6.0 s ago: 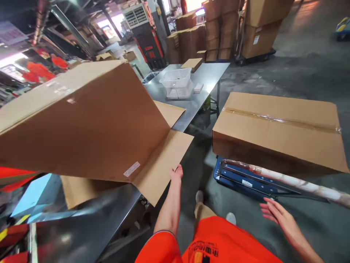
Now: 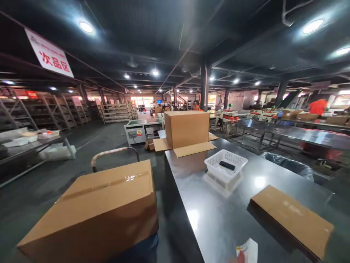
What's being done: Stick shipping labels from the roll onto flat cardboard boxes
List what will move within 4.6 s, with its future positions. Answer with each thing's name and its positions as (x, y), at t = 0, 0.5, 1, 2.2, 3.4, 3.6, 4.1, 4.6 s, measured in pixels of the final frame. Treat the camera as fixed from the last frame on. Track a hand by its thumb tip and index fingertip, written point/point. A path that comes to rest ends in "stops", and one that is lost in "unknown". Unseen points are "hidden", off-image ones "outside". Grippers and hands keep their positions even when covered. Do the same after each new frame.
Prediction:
folded white shipping label strip: hidden (229, 229) hidden (260, 229) (239, 201) (237, 200) (247, 201) (247, 201)
flat brown cardboard boxes: (291, 218) (291, 218) (291, 218) (262, 220) stops
white perforated plastic basket: (226, 167) (226, 167) (226, 167) (226, 167) (226, 167) (223, 165) (219, 167) (219, 167)

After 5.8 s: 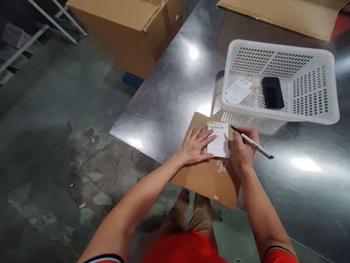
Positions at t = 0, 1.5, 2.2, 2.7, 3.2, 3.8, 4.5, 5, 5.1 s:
folded white shipping label strip: (218, 140) (216, 136) (215, 137) (215, 136) (216, 136) (216, 137) (182, 152) (178, 182) (192, 185)
white pen with black tip: hidden (226, 155) (232, 154) (227, 154) (229, 153) (248, 147) (191, 152) (177, 161) (198, 153)
white label slip with yellow logo: hidden hidden hidden hidden hidden hidden hidden (172, 151) (188, 139)
left hand: (214, 156)/(216, 136) (209, 151)/(214, 134) (211, 153)/(214, 134) (210, 153)/(214, 134) (211, 154)/(214, 134) (212, 155)/(214, 134) (180, 141)/(175, 138) (161, 164)/(157, 149) (178, 163)/(177, 146)

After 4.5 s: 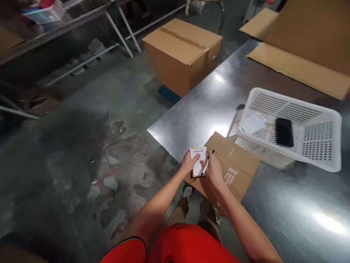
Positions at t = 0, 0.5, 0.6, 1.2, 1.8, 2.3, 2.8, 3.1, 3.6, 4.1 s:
folded white shipping label strip: (198, 161) (195, 181) (205, 186) (253, 205) (259, 203) (245, 175) (226, 188) (204, 212) (153, 197) (168, 177)
white pen with black tip: (208, 162) (204, 160) (217, 159) (269, 170) (282, 162) (284, 130) (276, 131) (271, 132) stops
white label slip with yellow logo: hidden (198, 156) (211, 151) (258, 160) (264, 160) (270, 121) (262, 123) stops
left hand: (199, 153)/(195, 149) (188, 164)/(183, 153) (200, 167)/(199, 156) (256, 181)/(251, 180) (259, 175)/(254, 179) (242, 148)/(244, 153) (216, 157)/(227, 165) (197, 174)/(206, 178) (160, 181)/(168, 180) (171, 170)/(174, 172)
right hand: (204, 161)/(205, 151) (202, 158)/(204, 154) (215, 152)/(218, 151) (270, 160)/(268, 161) (276, 155)/(271, 158) (273, 122)/(271, 124) (261, 135)/(261, 132) (203, 178)/(208, 182) (158, 198)/(158, 201) (168, 182)/(168, 185)

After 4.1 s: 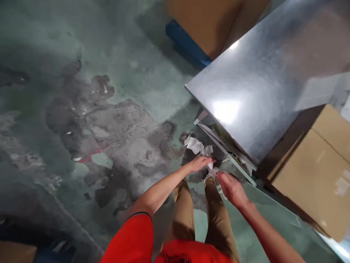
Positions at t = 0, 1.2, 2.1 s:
folded white shipping label strip: (212, 170) outside outside
white label backing paper: (197, 146) (216, 162) (216, 162)
left hand: (211, 159)/(215, 162) outside outside

